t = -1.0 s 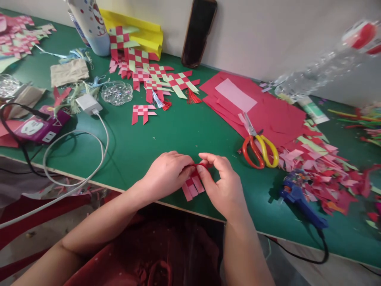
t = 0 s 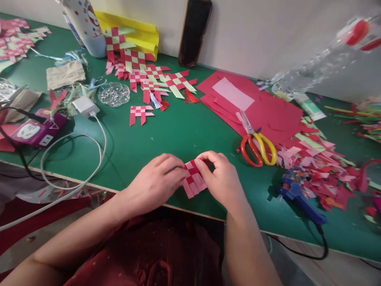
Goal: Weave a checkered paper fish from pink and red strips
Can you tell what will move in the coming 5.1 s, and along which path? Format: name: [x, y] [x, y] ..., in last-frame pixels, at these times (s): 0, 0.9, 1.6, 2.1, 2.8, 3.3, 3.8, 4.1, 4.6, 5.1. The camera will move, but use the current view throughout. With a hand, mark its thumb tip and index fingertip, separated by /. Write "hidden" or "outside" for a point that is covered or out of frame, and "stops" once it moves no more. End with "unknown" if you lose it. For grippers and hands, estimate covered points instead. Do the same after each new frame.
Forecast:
pink and red woven paper piece: [194, 177] [192, 172] [192, 172] [187, 170] [192, 172] stops
left hand: [184, 179]/[187, 176] [178, 204]/[190, 190] [178, 203]/[191, 189] [178, 204]/[190, 188] [178, 203]/[189, 189] [179, 203]/[192, 189] [178, 202]/[196, 186] [178, 202]/[193, 186] [176, 203]/[193, 182] [174, 204]/[192, 189]
right hand: [199, 159]/[198, 163] [201, 178]/[201, 175] [200, 175]/[199, 170] [192, 163]/[187, 160] [205, 180]/[199, 172] [207, 185]/[204, 176] [204, 189]/[198, 183] [203, 187]/[194, 178] [205, 186]/[197, 178] [206, 186]/[197, 177]

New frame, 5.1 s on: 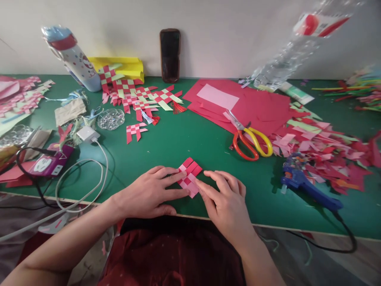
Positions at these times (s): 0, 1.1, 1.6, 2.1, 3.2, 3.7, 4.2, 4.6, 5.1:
blue hot glue gun: [303, 181] [303, 181] [303, 181] [329, 188] outside [288, 202] [280, 199] [281, 196] [281, 196]
right hand: [204, 188]/[195, 181] [358, 211]/[358, 195] [328, 209]/[330, 193] [348, 210]/[340, 200] outside/[379, 217] [313, 227]/[309, 210] [298, 223]/[295, 206] [314, 171]/[295, 162] [285, 170]/[275, 164]

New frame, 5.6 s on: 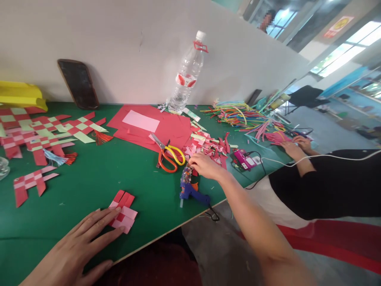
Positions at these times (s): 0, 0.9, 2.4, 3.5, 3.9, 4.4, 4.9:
pink and red woven paper piece: [123, 211] [124, 210] [118, 209] [115, 209] [118, 209] stops
left hand: [108, 253]/[123, 228] [108, 254]/[122, 228] [109, 258]/[122, 228] [108, 276]/[114, 225] [115, 278]/[118, 223] [122, 265]/[116, 227] [127, 254]/[121, 215]
right hand: [187, 166]/[186, 162] [200, 174]/[198, 167] [129, 225]/[118, 218] [125, 222]/[117, 220] [135, 223]/[127, 219] [124, 198]/[122, 190] [123, 196]/[123, 188]

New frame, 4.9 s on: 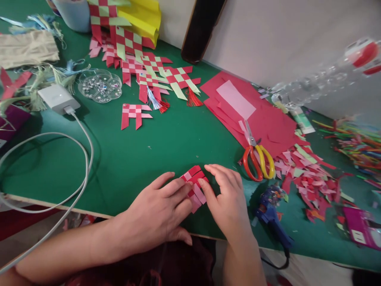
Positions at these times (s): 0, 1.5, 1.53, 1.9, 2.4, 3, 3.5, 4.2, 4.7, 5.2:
blue hot glue gun: [271, 214] [271, 214] [271, 214] [271, 214] [271, 214] [286, 219] [271, 228] [245, 208] [232, 203] [229, 203]
left hand: [194, 243]/[195, 198] [177, 199]/[190, 197] [176, 199]/[189, 197] [181, 207]/[191, 197] [188, 204]/[191, 197] [191, 192]/[190, 193] [185, 180]/[192, 178] [187, 181]/[193, 187] [183, 182]/[193, 188] [180, 182]/[192, 188]
right hand: [203, 179]/[203, 169] [195, 206]/[198, 194] [195, 206]/[198, 194] [196, 208]/[198, 196] [291, 242]/[300, 222] [286, 230]/[302, 207] [268, 243]/[262, 219] [247, 218]/[240, 204] [236, 213]/[231, 200] [230, 210]/[229, 198]

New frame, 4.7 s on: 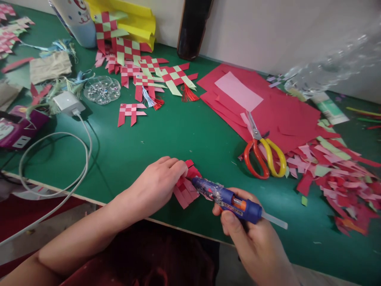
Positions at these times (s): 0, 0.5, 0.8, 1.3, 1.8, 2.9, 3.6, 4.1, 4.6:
blue hot glue gun: [225, 199] [221, 199] [220, 200] [218, 202] [219, 201] [276, 206] [266, 198] [266, 212] [274, 198]
right hand: [226, 208]/[223, 195] [220, 205]/[221, 193] [220, 207]/[221, 195] [217, 208]/[219, 195] [219, 205]/[222, 193] [265, 211]/[297, 191] [236, 203]/[293, 192] [240, 226]/[299, 212] [242, 228]/[287, 209]

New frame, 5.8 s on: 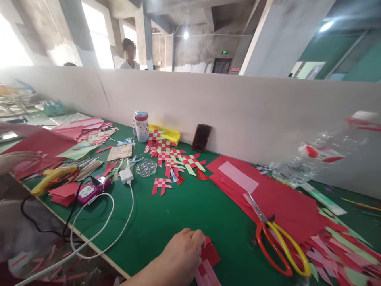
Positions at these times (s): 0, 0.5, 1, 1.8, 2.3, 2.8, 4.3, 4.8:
pink and red woven paper piece: [207, 261] [206, 263] [205, 270] [207, 258] hidden hidden [199, 260] [199, 260]
left hand: [192, 261]/[200, 253] [190, 256]/[198, 254] [187, 255]/[197, 258] [186, 251]/[194, 257] unknown

